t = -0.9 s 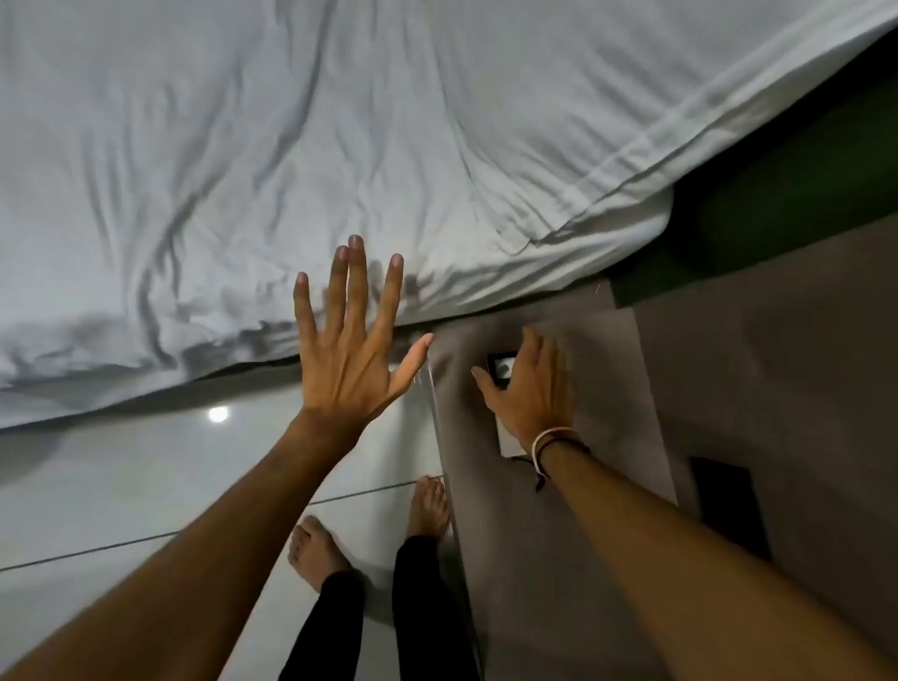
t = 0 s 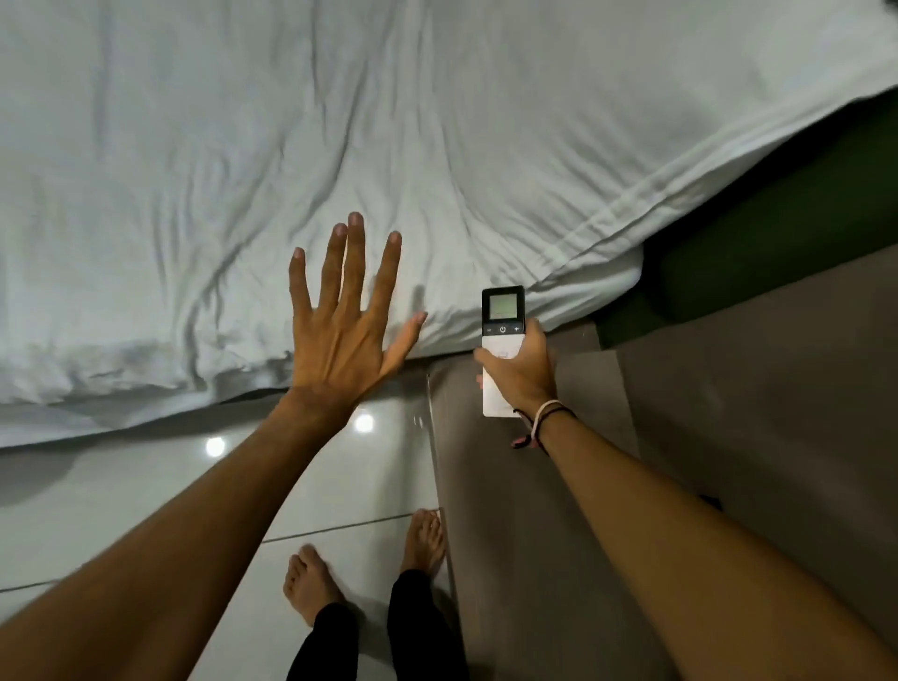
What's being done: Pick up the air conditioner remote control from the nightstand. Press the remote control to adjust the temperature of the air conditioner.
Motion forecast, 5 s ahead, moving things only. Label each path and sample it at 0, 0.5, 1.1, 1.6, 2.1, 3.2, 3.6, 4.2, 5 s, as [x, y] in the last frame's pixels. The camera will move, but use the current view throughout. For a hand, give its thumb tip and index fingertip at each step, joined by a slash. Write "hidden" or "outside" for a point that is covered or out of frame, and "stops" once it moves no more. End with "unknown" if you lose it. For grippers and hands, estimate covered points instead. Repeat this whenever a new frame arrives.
right hand: [478, 358]/[501, 344] outside unknown

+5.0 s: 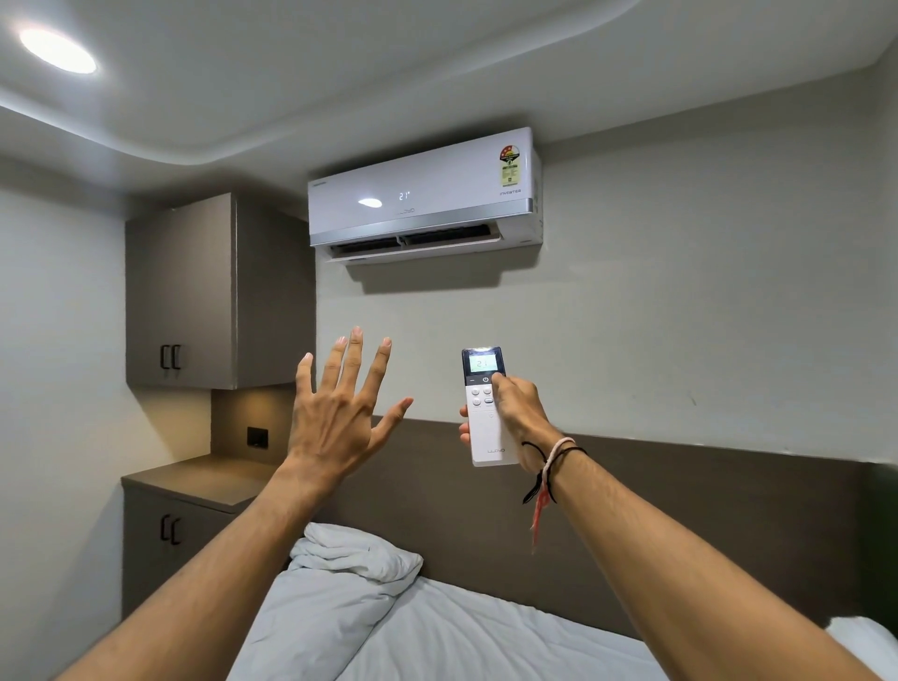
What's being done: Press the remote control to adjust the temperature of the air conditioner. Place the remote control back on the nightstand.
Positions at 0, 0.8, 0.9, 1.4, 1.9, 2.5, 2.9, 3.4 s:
white and black air conditioner remote: [488, 406] [490, 404] [491, 405] [525, 414] [693, 542] outside outside outside
left hand: [407, 399]/[381, 349] [408, 401]/[382, 349] [410, 403]/[383, 350] [446, 414]/[419, 363] [620, 533]/[588, 473] outside outside outside
right hand: [494, 379]/[478, 396] [453, 393]/[482, 389] [453, 410]/[495, 380] [498, 409]/[516, 393] [656, 529]/[680, 513] outside outside outside

